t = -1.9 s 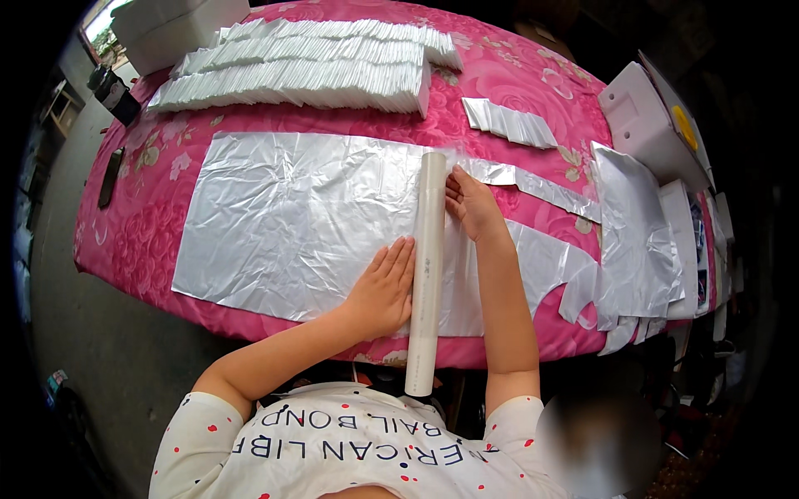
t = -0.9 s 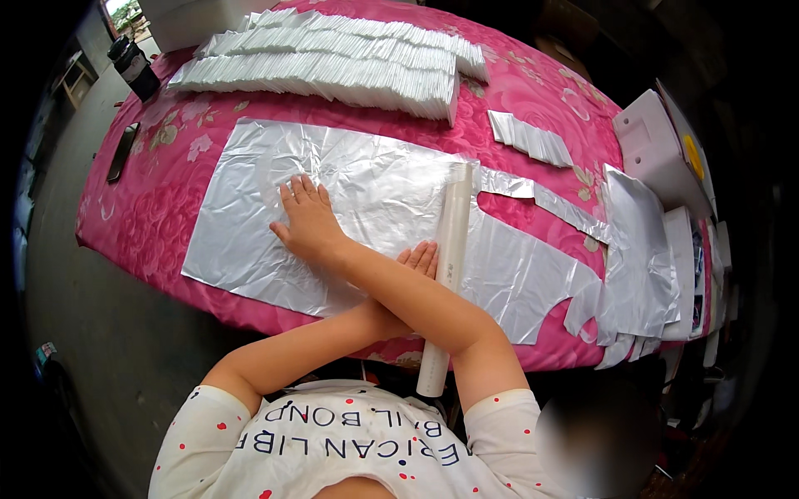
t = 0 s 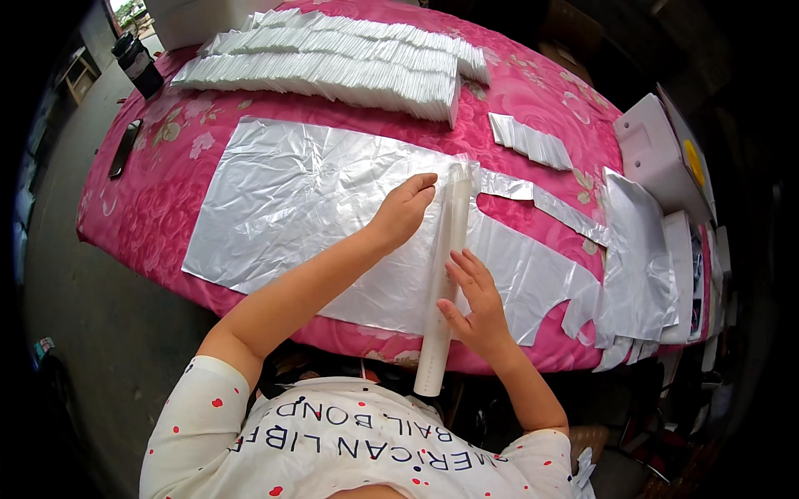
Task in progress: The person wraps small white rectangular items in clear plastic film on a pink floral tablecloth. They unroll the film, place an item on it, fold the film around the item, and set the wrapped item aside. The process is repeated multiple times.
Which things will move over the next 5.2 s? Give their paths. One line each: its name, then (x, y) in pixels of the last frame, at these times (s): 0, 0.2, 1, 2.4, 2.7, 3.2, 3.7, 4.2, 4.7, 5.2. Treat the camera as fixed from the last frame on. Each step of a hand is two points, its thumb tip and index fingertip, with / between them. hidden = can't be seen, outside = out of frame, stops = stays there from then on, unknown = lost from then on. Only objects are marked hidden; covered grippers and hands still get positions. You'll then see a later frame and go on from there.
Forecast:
white plastic tube: (448, 272) (448, 274) (354, 251) (294, 199) (337, 216) (365, 224) (370, 235) (361, 278) (342, 309) (345, 312)
translucent plastic bag: (332, 218) (337, 217) (328, 215) (312, 172) (349, 190) (378, 198) (383, 208) (379, 255) (366, 283) (368, 287)
left hand: (430, 191)/(436, 179) (428, 164)/(442, 179) (287, 180)/(302, 174) (286, 314)/(298, 294) (334, 325)/(335, 310) (347, 335)/(354, 321) (345, 320)/(359, 312) (323, 324)/(329, 334) (306, 359)/(315, 363) (304, 376)/(316, 366)
right hand: (437, 303)/(447, 263) (445, 306)/(455, 270) (296, 342)/(274, 303) (269, 162)/(284, 153) (324, 182)/(327, 173) (360, 183)/(363, 176) (363, 201)/(371, 191) (437, 185)/(433, 182) (428, 219)/(426, 227) (440, 220)/(440, 227)

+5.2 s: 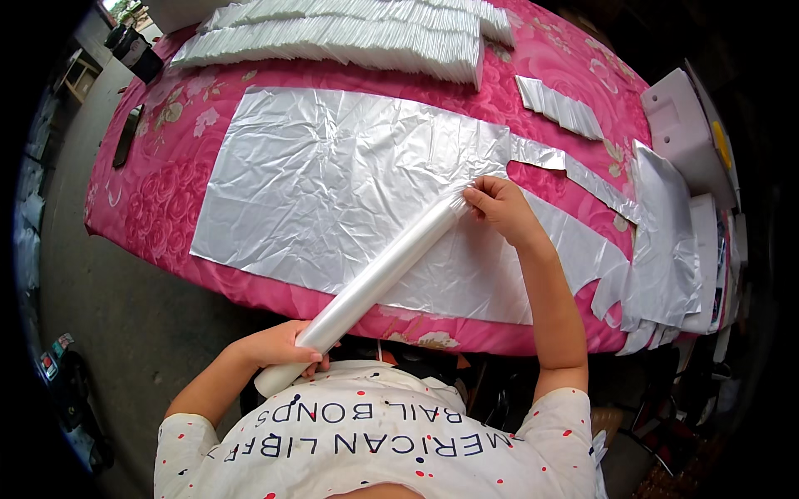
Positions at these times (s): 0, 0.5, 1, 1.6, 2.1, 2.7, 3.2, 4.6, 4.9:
white plastic tube: (365, 289) (313, 357) (408, 261) (429, 230) (505, 193) (423, 245) (445, 143) stops
translucent plastic bag: (390, 262) (510, 218) (433, 232) (445, 211) (431, 237) (425, 222) (420, 237) (433, 215) (437, 214)
left hand: (323, 362)/(335, 347) (259, 393)/(274, 378) (366, 275)/(379, 243) (397, 360)/(423, 308) (397, 367)/(428, 314) (397, 353)/(435, 318) (396, 347)/(427, 327) (408, 267)/(400, 208) (422, 308)/(421, 243)
right hand: (466, 189)/(466, 197) (580, 176)/(576, 182) (490, 151)/(488, 157) (489, 139)/(494, 124) (520, 228)/(527, 192) (461, 263)/(446, 232) (471, 184)/(460, 150) (441, 249)/(442, 257) (439, 249)/(442, 255)

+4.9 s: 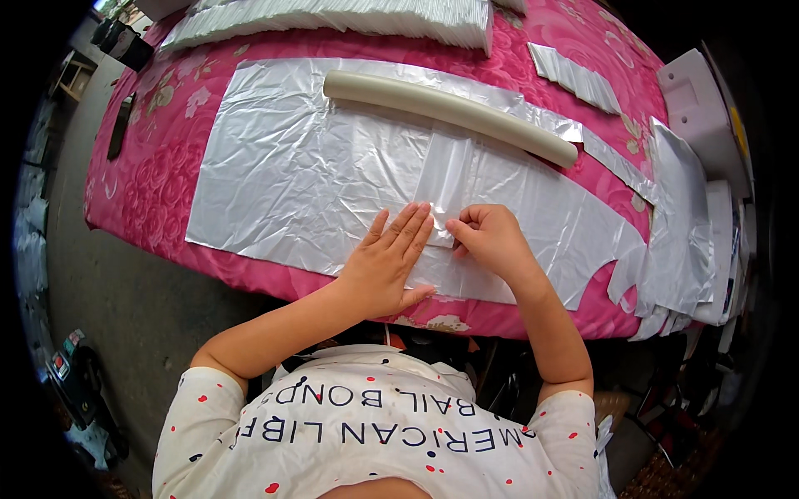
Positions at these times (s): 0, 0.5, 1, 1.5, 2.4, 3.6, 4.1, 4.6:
translucent plastic bag: (444, 187) (445, 186) (442, 187) (433, 242) (434, 221) (441, 221) (437, 220) (438, 233)
left hand: (429, 288)/(427, 219) (418, 253)/(431, 211) (409, 249)/(416, 237) (402, 276)/(426, 251) (397, 236)/(393, 177) (446, 205)/(470, 160) (436, 216)/(465, 171) (402, 294)/(412, 282)
right hand: (447, 225)/(451, 231) (452, 238)/(447, 195) (471, 215)/(450, 195) (454, 263)/(441, 249) (461, 257)/(456, 245) (401, 315)/(398, 258) (417, 314)/(411, 268) (459, 266)/(445, 243)

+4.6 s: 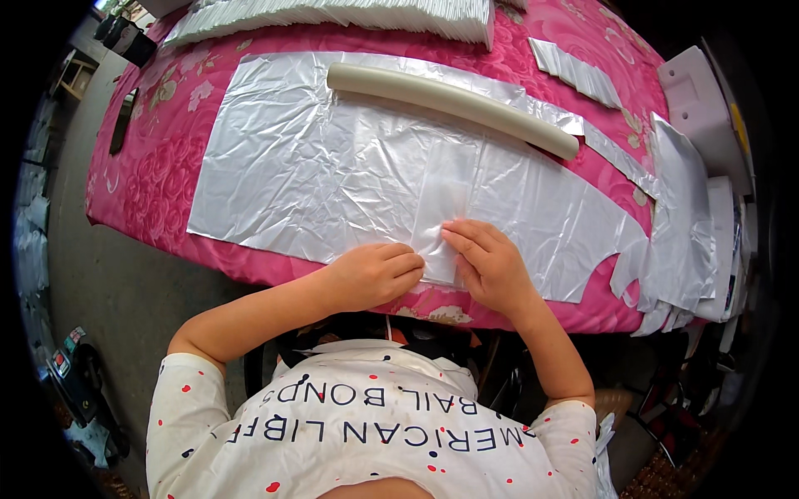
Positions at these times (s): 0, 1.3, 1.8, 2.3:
left hand: (405, 286)/(415, 273) (415, 230)/(402, 175) (418, 226)/(399, 172) (450, 255)/(450, 190)
right hand: (462, 258)/(449, 234) (456, 226)/(457, 234) (458, 217)/(459, 229) (458, 214)/(461, 237)

